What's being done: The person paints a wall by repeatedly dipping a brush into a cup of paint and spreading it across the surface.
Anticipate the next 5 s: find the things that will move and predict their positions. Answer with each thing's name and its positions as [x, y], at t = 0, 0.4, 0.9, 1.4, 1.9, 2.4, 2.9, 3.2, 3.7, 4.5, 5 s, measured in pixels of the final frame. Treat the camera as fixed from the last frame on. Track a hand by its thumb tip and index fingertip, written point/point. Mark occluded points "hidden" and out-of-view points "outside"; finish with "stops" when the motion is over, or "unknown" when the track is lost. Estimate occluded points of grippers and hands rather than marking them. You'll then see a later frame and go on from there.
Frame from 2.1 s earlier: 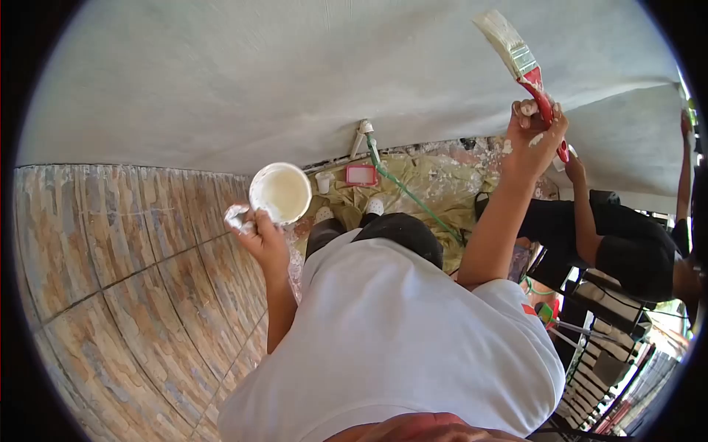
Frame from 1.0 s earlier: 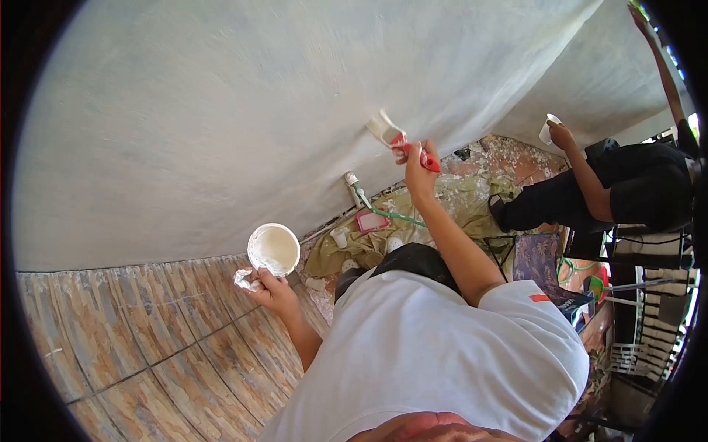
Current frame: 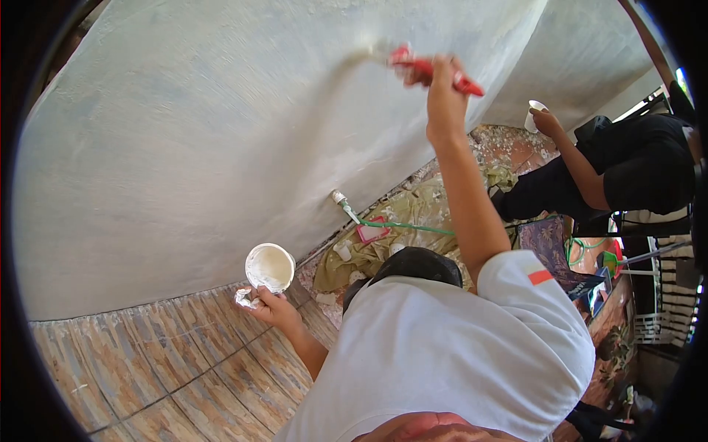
red-handled paintbrush: [406, 61] [406, 123] [490, 26] [423, 150] [409, 91] [412, 54] [393, 151] [434, 85] [431, 158] [365, 207] [286, 281]
white plastic paint cup: [270, 269] [275, 266] [274, 270] [273, 272] [266, 274] [262, 276] [273, 275] [275, 275] [273, 278] [283, 256] [273, 274]
crumpled white tissue: [246, 297] [252, 296] [247, 302] [244, 301] [239, 301] [237, 304] [247, 304] [247, 304] [248, 309] [253, 285] [259, 298]
left hand: [259, 289]/[244, 285] [266, 286]/[252, 283] [258, 292]/[245, 286] [255, 292]/[243, 285] [250, 294]/[240, 288] [252, 295]/[235, 291] [264, 292]/[248, 287] [263, 294]/[246, 290] [261, 298]/[246, 295] [270, 276]/[255, 274] [270, 292]/[255, 291]
right hand: [439, 56]/[424, 64] [421, 124]/[418, 132] [523, 34]/[509, 48] [435, 146]/[433, 157] [430, 99]/[424, 106] [451, 58]/[438, 61] [403, 151]/[404, 158] [454, 90]/[451, 98] [434, 154]/[436, 160] [393, 189]/[399, 193] [302, 278]/[294, 276]

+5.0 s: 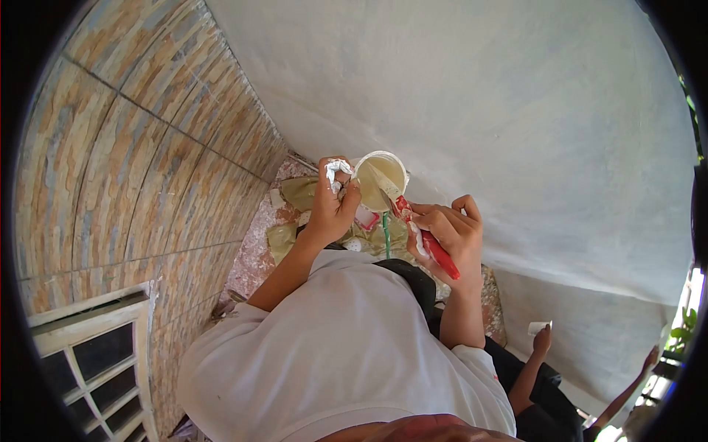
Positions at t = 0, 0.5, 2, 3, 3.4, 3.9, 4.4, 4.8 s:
red-handled paintbrush: [406, 212] [383, 196] [637, 228] [658, 219] [534, 204] hidden [484, 202] [500, 195]
white plastic paint cup: [379, 180] [369, 183] [332, 163] [362, 153] [367, 155] [348, 130] [343, 119] [352, 120]
crumpled white tissue: [337, 172] [327, 174] [283, 163] [317, 141] [328, 130] [319, 96] [320, 85] [328, 83]
left hand: [352, 183]/[346, 165] [344, 185]/[335, 168] [306, 169]/[296, 158] [335, 151]/[327, 135] [341, 144]/[336, 126] [328, 115]/[333, 95] [325, 101]/[334, 86] [333, 101]/[341, 80]
right hand: [415, 227]/[425, 224] [398, 204]/[403, 198] [639, 263]/[622, 253] [652, 256]/[638, 249] [539, 224]/[527, 227] unknown

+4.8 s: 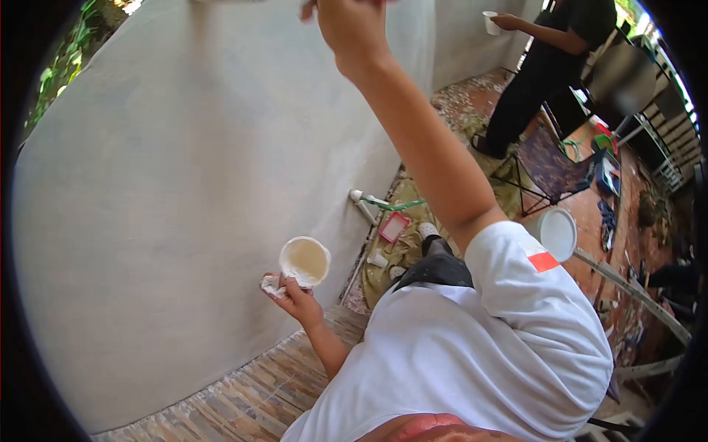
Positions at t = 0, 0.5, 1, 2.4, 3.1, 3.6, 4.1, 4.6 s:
red-handled paintbrush: [359, 119] [346, 100] [342, 141] outside outside [416, 70] outside [417, 61]
white plastic paint cup: [304, 262] [304, 271] [291, 274] [330, 201] [335, 187] stops
crumpled white tissue: [272, 286] [274, 293] [265, 300] [307, 231] [312, 216] [316, 213] stops
left hand: [288, 281]/[268, 274] [288, 287]/[271, 282] [280, 291]/[264, 285] [322, 219]/[299, 227] [328, 202]/[305, 211] [332, 201]/[309, 210] stops
right hand: outside [364, 92]/[374, 102] [359, 137]/[364, 149] outside outside [424, 62]/[425, 68] outside [421, 54]/[427, 59]

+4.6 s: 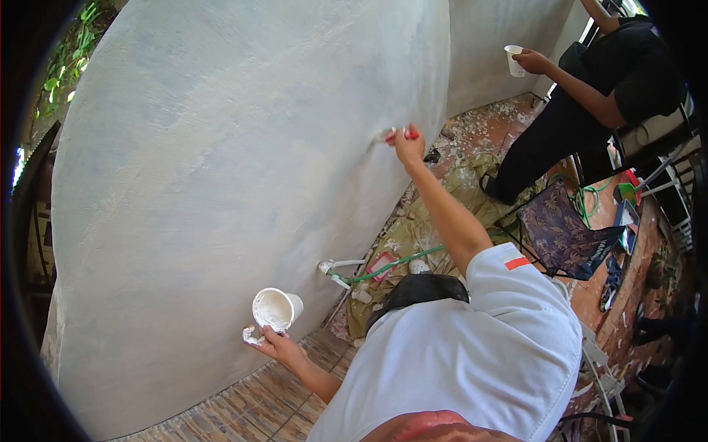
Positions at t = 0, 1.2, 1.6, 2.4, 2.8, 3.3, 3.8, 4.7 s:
red-handled paintbrush: [394, 137] [401, 20] [402, 156] [361, 283] [311, 364] [271, 379] [265, 380] [289, 366]
white plastic paint cup: [275, 309] [278, 306] [282, 306] [288, 298] [284, 323] [273, 346] [267, 365] [272, 356]
crumpled white tissue: [252, 336] [253, 332] [256, 332] [261, 317] [256, 331] [249, 354] [253, 370] [253, 358]
left hand: [264, 328]/[248, 325] [266, 324]/[250, 321] [269, 325]/[252, 323] [273, 315]/[263, 305] [268, 332]/[257, 320] [261, 354]/[253, 348] [262, 371]/[253, 364] [264, 360]/[253, 354]
right hand: [402, 126]/[407, 135] [415, 10]/[404, 17] [404, 150]/[409, 155] [374, 274]/[382, 280] [318, 360]/[334, 362] [281, 384]/[284, 382] [271, 382]/[271, 383] [295, 365]/[307, 372]

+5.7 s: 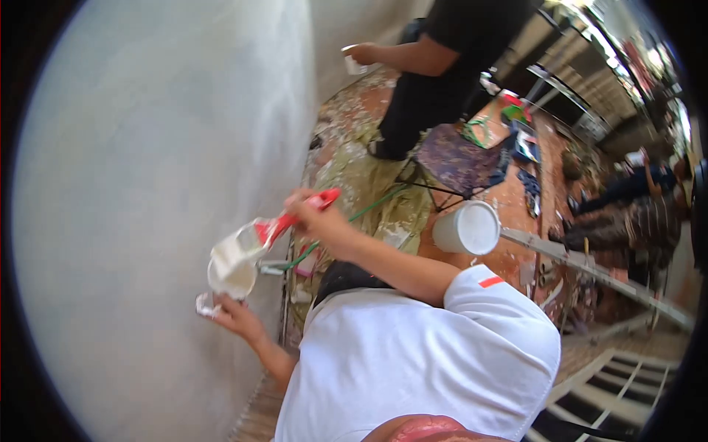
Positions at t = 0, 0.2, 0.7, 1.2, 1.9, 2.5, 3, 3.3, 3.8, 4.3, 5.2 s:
red-handled paintbrush: [269, 230] [300, 147] [279, 131] [282, 134] [290, 114] [292, 113] [295, 134] [281, 114] [287, 96] [316, 72] [322, 74]
white plastic paint cup: [231, 275] [230, 266] [229, 302] [221, 300] [220, 299] [221, 294] [221, 293] [224, 293] [223, 288] [224, 285] [226, 276]
crumpled white tissue: [207, 305] [208, 300] [216, 340] [209, 336] [207, 336] [207, 330] [208, 329] [208, 325] [208, 321] [207, 317] [205, 307]
left hand: [220, 296]/[206, 295] [220, 288]/[203, 291] [225, 323]/[211, 330] [217, 318]/[203, 327] [216, 319]/[204, 324] [216, 312]/[204, 317] [217, 312]/[203, 320] [218, 309]/[203, 317] [218, 306]/[205, 313] [218, 302]/[204, 308] [219, 292]/[200, 301]
right hand: [289, 202]/[294, 209] [322, 134]/[322, 142] [291, 122]/[296, 130] [294, 129]/[298, 136] [302, 108]/[305, 115] [302, 106]/[306, 112] [303, 127]/[306, 134] [296, 111]/[300, 119] [298, 98]/[300, 105] [310, 73]/[311, 79] [297, 74]/[299, 79]

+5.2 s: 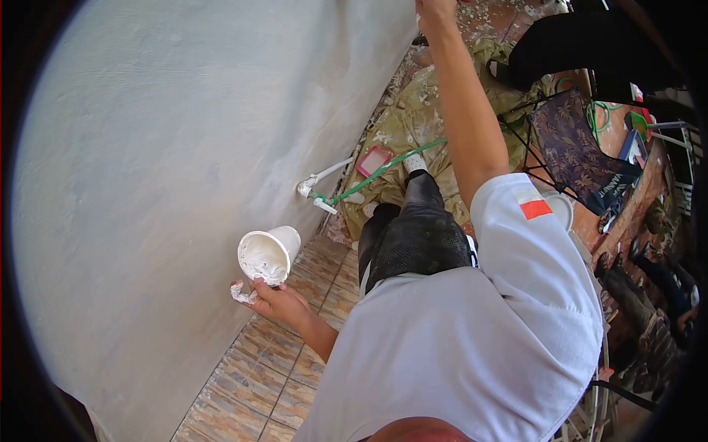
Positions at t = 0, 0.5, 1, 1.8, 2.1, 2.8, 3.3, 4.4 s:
red-handled paintbrush: outside outside outside [367, 89] [225, 128] [284, 274] [259, 332] [255, 372]
white plastic paint cup: [267, 255] [267, 254] [267, 253] [272, 244] [268, 261] [257, 298] [245, 308] [239, 341]
crumpled white tissue: [241, 293] [242, 291] [243, 290] [241, 277] [242, 286] [240, 314] [230, 322] [223, 344]
left hand: [256, 280]/[237, 279] [255, 278]/[235, 277] [256, 279]/[237, 276] [255, 272]/[238, 260] [254, 283]/[239, 271] [248, 314]/[236, 305] [239, 323]/[224, 313] [234, 344]/[221, 340]
right hand: outside outside outside [376, 74]/[387, 85] [259, 104]/[281, 125] [315, 282]/[318, 282] [281, 341]/[292, 341] [261, 388]/[272, 385]

